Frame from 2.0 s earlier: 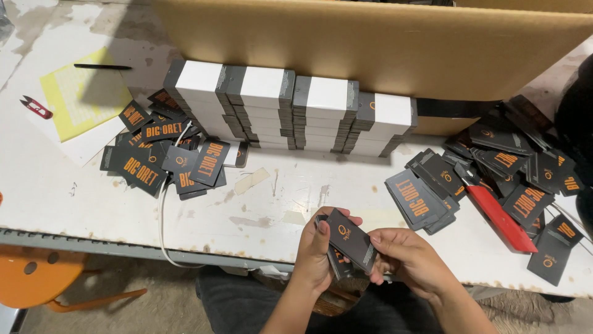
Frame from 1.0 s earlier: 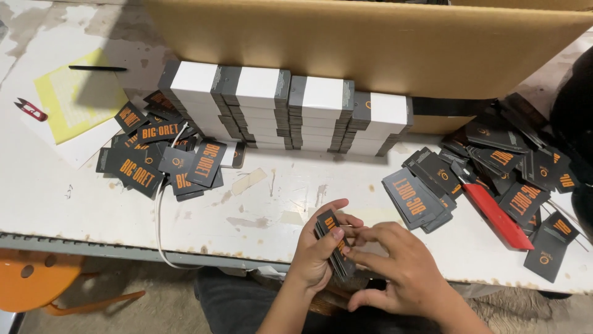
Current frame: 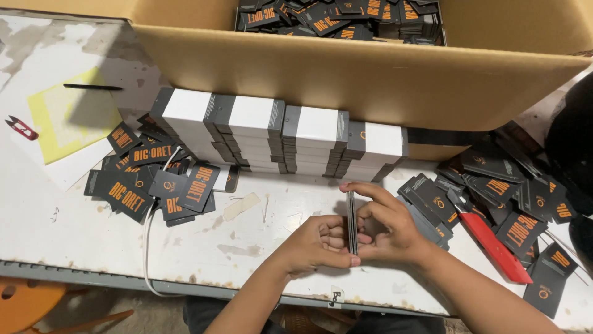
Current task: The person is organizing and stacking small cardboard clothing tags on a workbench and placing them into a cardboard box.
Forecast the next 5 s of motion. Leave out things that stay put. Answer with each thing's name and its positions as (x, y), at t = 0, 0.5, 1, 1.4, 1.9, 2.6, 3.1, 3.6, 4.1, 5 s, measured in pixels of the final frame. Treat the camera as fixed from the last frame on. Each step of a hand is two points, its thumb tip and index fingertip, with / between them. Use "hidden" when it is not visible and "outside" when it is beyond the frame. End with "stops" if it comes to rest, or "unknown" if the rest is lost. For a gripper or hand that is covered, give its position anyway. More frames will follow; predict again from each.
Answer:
stack of black clothing tags: (352, 223) (348, 222) (340, 232) (330, 211) (331, 213) (340, 222) (346, 246) (341, 223) (338, 224) (340, 213)
black tag with orange BIG ORET lettering: (422, 224) (422, 224) (422, 224) (422, 224) (422, 224) (422, 224) (422, 224) (400, 207) (382, 206) (346, 210)
left hand: (360, 269)/(362, 237) (363, 254)/(361, 228) (349, 223)/(347, 204) (329, 199)/(328, 192) (333, 203)/(332, 193) (357, 235)/(349, 215) (359, 264)/(361, 234) (358, 242)/(355, 217) (356, 242)/(357, 213) (362, 242)/(354, 196)
right hand: (337, 250)/(359, 230) (337, 264)/(358, 232) (332, 263)/(348, 237) (332, 226)/(336, 210) (340, 228)/(337, 216) (341, 257)/(346, 218) (359, 290)/(352, 241) (404, 224)/(408, 197) (389, 211)/(408, 200) (353, 217)/(364, 203)

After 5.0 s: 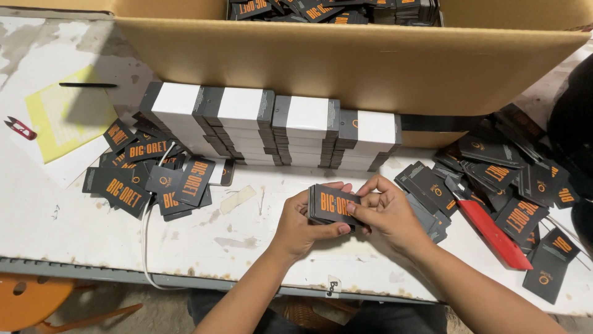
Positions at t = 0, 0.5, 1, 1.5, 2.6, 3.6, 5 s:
stack of black clothing tags: (334, 206) (335, 209) (336, 211) (325, 205) (321, 205) (338, 248) (340, 228)
left hand: (355, 234)/(347, 189) (354, 236)/(347, 194) (355, 236)/(348, 196) (343, 217)/(336, 194) (341, 211)/(333, 192) (353, 255)/(359, 236) (356, 253)/(357, 225)
right hand: (348, 209)/(359, 196) (348, 216)/(358, 207) (347, 215)/(357, 208) (347, 204)/(355, 208) (329, 226)/(336, 221) (340, 287)/(321, 205) (369, 264)/(370, 171)

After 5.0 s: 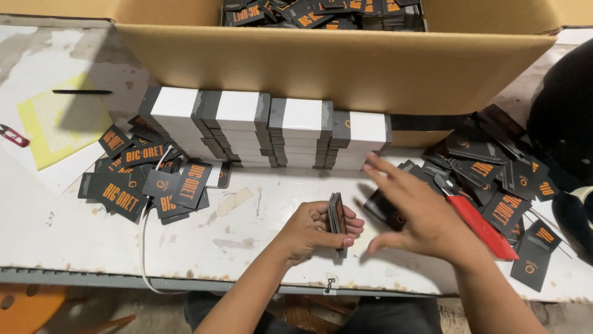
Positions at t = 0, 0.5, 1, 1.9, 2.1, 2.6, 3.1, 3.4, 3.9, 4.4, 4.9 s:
stack of black clothing tags: (337, 224) (336, 219) (336, 223) (350, 226) (350, 226) (340, 227) (340, 221) (343, 218) (343, 217) (347, 215) (343, 224)
black tag with orange round logo: (385, 208) (404, 204) (356, 235) hidden hidden hidden hidden hidden hidden hidden hidden
left hand: (354, 246)/(354, 220) (350, 234)/(353, 215) (347, 237)/(351, 219) (369, 252)/(361, 214) (365, 250)/(360, 216) (358, 238)/(352, 215) (350, 219)/(349, 210) (347, 220)/(349, 205) (345, 217)/(350, 202) (323, 201)/(335, 199) (345, 225)/(343, 199)
right hand: (366, 257)/(365, 168) (418, 213)/(424, 197) (365, 208)/(351, 206) (355, 204)/(348, 200) (355, 200)/(346, 198) (342, 264)/(326, 191) (329, 255)/(323, 188) (335, 252)/(329, 186) (331, 251)/(330, 184) (333, 249)/(338, 182) (323, 256)/(331, 192)

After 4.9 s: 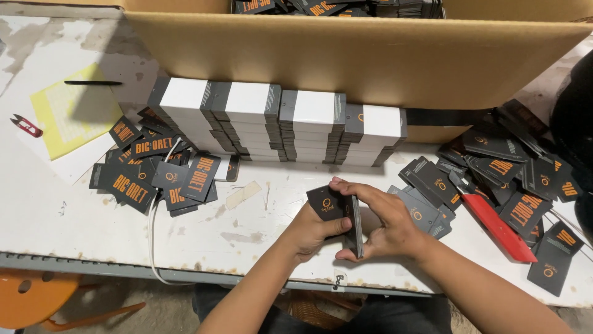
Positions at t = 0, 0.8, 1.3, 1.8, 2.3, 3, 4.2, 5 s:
stack of black clothing tags: (353, 224) (341, 209) (340, 216) (354, 208) (350, 199) (342, 204) (350, 224) (339, 228)
left hand: (355, 224)/(353, 197) (344, 210)/(332, 202) (330, 216)/(329, 212) (341, 206)/(340, 206) (314, 217)/(323, 182) (332, 200)/(323, 185) (304, 187)/(339, 199) (309, 196)/(344, 199)
right hand: (331, 257)/(341, 191) (358, 212)/(340, 202) (344, 221)/(339, 209) (371, 208)/(354, 200) (363, 197)/(357, 196) (348, 216)/(347, 203) (342, 261)/(359, 228) (337, 266)/(350, 233)

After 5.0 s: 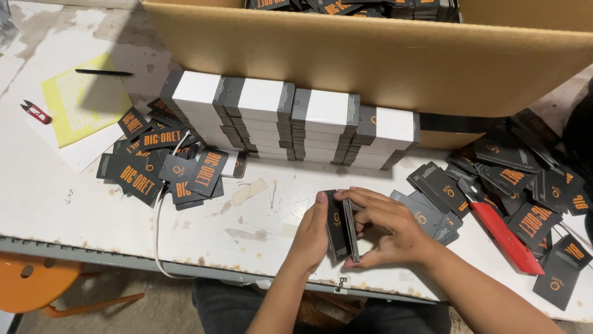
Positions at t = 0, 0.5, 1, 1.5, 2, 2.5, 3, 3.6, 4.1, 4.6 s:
stack of black clothing tags: (347, 228) (344, 229) (349, 224) (349, 229) (358, 225) (355, 229) (361, 238) (339, 232) (352, 230) (359, 217)
left hand: (318, 195)/(352, 199) (327, 197)/(348, 213) (342, 205)/(362, 212) (352, 229)/(360, 215) (349, 230)/(368, 212) (354, 236)/(361, 212) (364, 248)/(360, 219) (361, 236)/(341, 223) (344, 233)/(347, 213) (361, 217)/(353, 209)
right hand: (343, 267)/(358, 234) (340, 270)/(354, 236) (344, 256)/(360, 229) (345, 270)/(362, 237) (349, 265)/(368, 228) (358, 279)/(365, 232) (355, 277)/(365, 235) (355, 225)/(352, 217) (360, 224)/(358, 212) (357, 212)/(356, 205)

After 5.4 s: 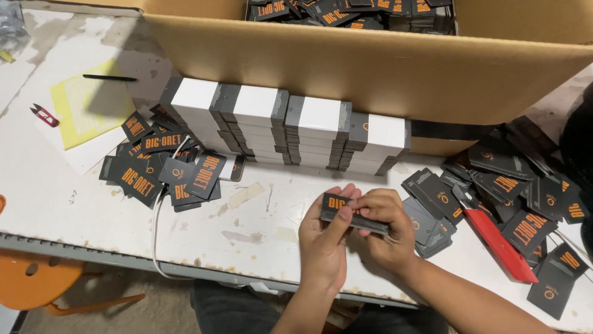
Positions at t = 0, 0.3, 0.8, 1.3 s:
stack of black clothing tags: (353, 213) (336, 216) (348, 233) (344, 240)
left hand: (347, 209)/(339, 191) (337, 210)/(327, 191) (360, 265)/(361, 240) (360, 274)/(360, 248)
right hand: (361, 232)/(367, 218) (338, 250)/(344, 218) (335, 275)/(335, 207) (335, 285)/(331, 214)

